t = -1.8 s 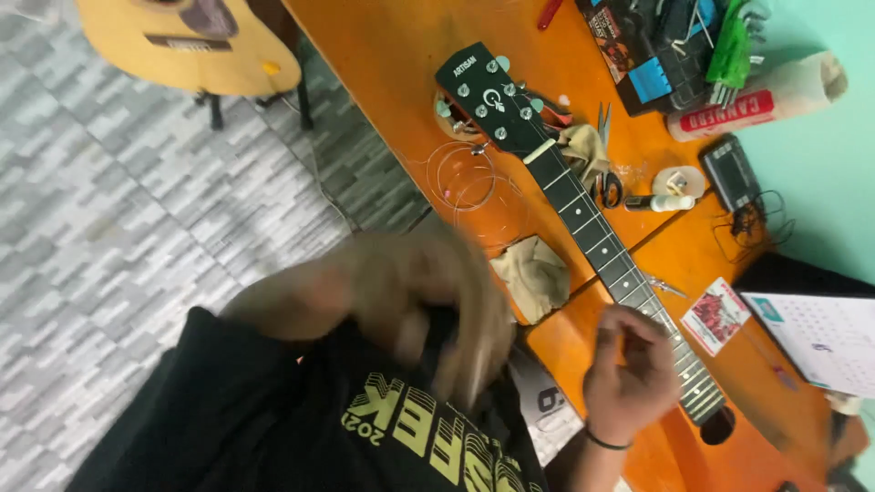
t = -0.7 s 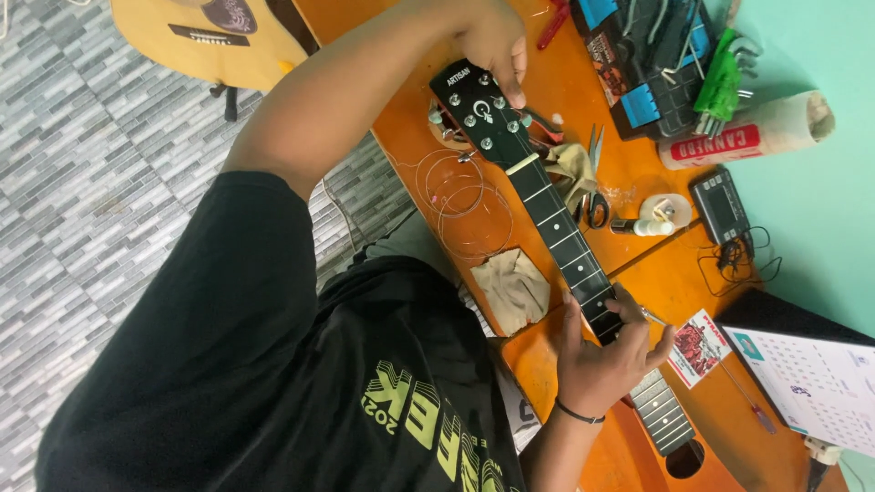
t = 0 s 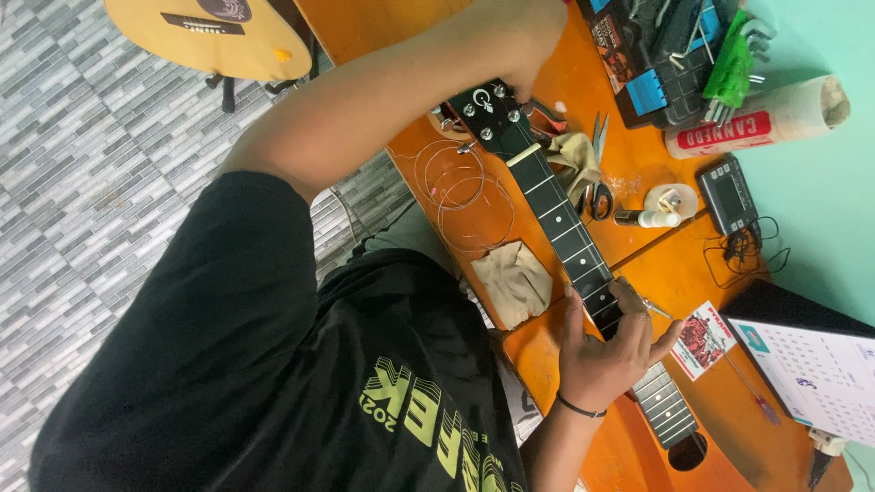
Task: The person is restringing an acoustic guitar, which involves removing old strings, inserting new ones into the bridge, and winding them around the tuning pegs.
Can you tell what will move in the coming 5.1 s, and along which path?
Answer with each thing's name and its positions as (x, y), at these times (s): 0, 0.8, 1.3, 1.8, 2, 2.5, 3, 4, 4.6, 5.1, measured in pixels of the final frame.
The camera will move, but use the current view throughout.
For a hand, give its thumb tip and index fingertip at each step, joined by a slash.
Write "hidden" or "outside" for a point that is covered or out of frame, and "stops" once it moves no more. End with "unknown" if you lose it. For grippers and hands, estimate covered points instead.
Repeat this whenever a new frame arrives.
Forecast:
left hand: (522, 108)/(505, 81) (524, 105)/(505, 76) (525, 107)/(505, 96) (525, 108)/(506, 98) (526, 107)/(509, 85) (528, 98)/(502, 72) (529, 83)/(504, 95) (516, 63)/(532, 91) (526, 114)/(519, 118) (533, 124)/(512, 96)
right hand: (569, 289)/(609, 292) (572, 292)/(612, 300) (570, 293)/(610, 312) (570, 290)/(605, 311) (567, 289)/(609, 298) (569, 287)/(614, 297) (570, 292)/(620, 276) (572, 306)/(619, 294) (575, 303)/(611, 323) (576, 302)/(620, 318)

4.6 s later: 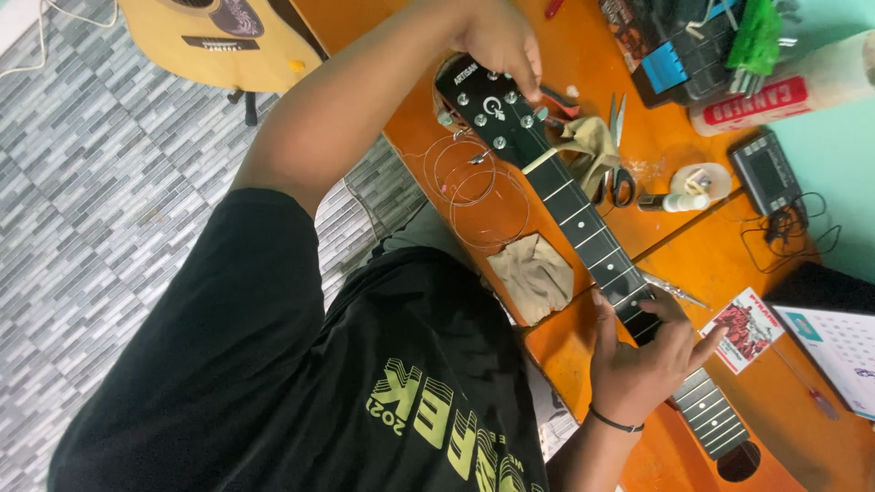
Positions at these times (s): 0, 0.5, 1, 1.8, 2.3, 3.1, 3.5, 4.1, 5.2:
thin metal guitar string: (626, 276) (629, 278) (630, 283) (645, 280) (642, 275) (648, 286) stops
left hand: (536, 102)/(529, 108) (545, 113)/(520, 85) (518, 79)/(523, 94) (545, 89)/(537, 80) (533, 84)/(538, 96) (535, 91)/(538, 83) (566, 91)/(529, 78) (550, 96)/(535, 70) (559, 102)/(541, 94)
right hand: (596, 297)/(636, 316) (597, 295)/(646, 311) (598, 294)/(636, 308) (563, 193)/(575, 194) (562, 165)/(562, 168) (575, 168)/(572, 174) (563, 174)/(568, 183) (570, 175)/(575, 186) (570, 177)/(579, 190)

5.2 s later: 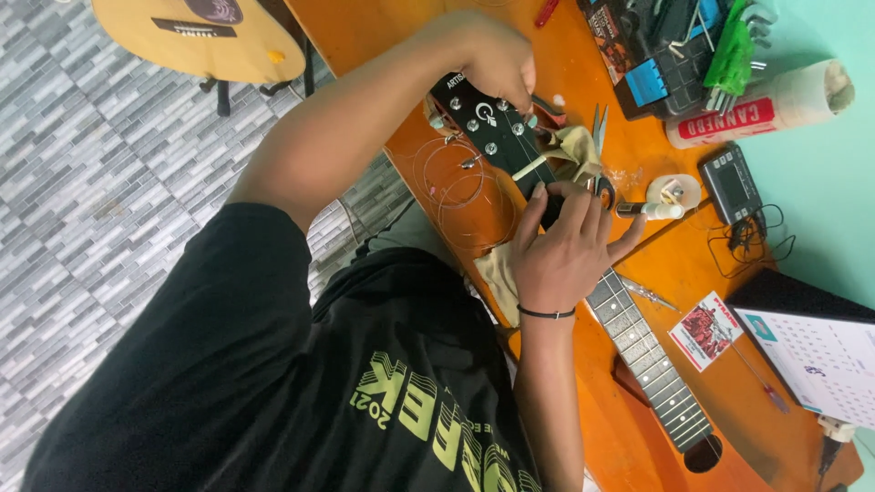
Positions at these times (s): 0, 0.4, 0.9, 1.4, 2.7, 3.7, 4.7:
left hand: (534, 115)/(517, 106) (513, 87)/(511, 91) (521, 81)/(529, 81) (539, 118)/(519, 102) (557, 112)/(510, 116) (544, 109)/(514, 115) (531, 116)/(507, 106)

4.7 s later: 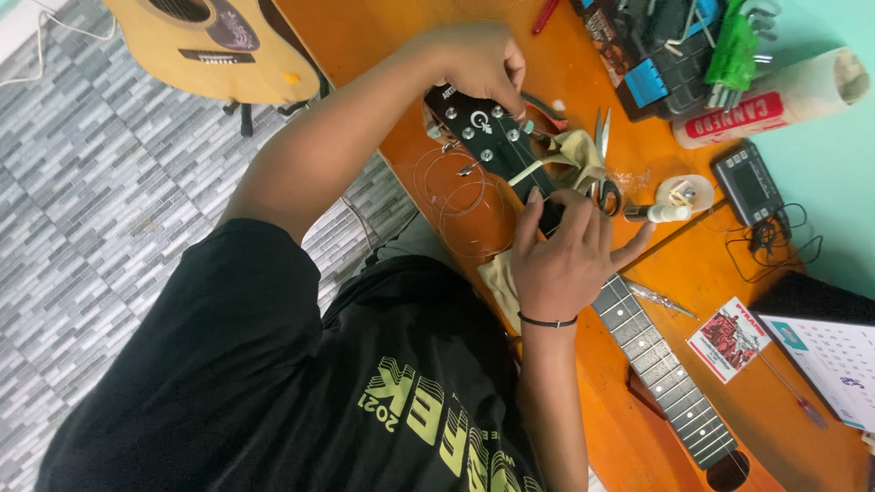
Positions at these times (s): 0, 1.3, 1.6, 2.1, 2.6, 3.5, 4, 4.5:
left hand: (527, 120)/(502, 111) (522, 112)/(502, 92) (524, 103)/(509, 110) (518, 106)/(500, 99) (522, 113)/(494, 96) (530, 108)/(509, 115) (516, 106)/(492, 103) (520, 109)/(504, 100)

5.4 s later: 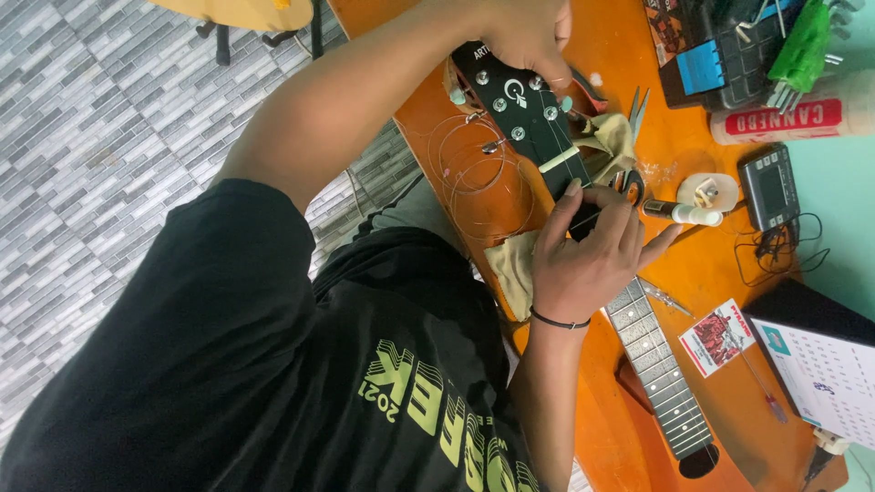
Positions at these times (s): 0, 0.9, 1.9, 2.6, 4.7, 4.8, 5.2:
thin metal guitar string: (633, 299) (597, 256) (592, 238) (596, 248) (582, 231) (582, 230) (564, 210)
left hand: (556, 85)/(527, 56) (526, 100)/(534, 77) (529, 89)/(517, 85) (528, 89)/(522, 85) unknown
right hand: (579, 188)/(583, 205) (594, 113)/(603, 107) (552, 72)/(554, 85) (538, 69)/(544, 87) (575, 235)/(590, 240) (576, 235)/(591, 238) (573, 223)/(574, 234)

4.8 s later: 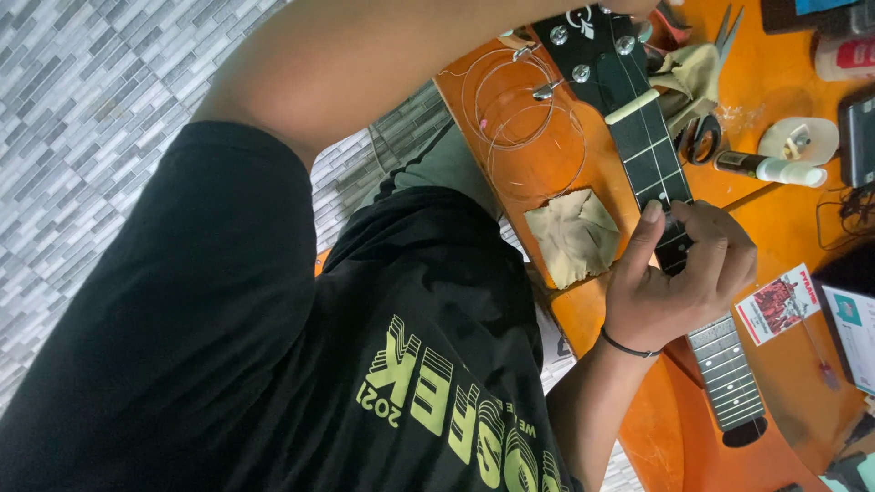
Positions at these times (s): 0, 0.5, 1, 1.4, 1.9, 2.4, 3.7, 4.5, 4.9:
thin metal guitar string: (666, 198) (647, 174) (630, 88) (624, 66) (619, 62) (718, 123) (731, 395) (736, 397) outside
clear-handled tester screwdriver: hidden (735, 273) (735, 273) (735, 273) (735, 273) (735, 273) (735, 273) (805, 287) outside
right hand: (660, 205)/(675, 207) (659, 191)/(657, 203) (630, 82)/(638, 97) (624, 66)/(623, 66) (611, 72)/(610, 76) (738, 137)/(737, 136) (747, 410)/(748, 408) (802, 337)/(798, 315) outside

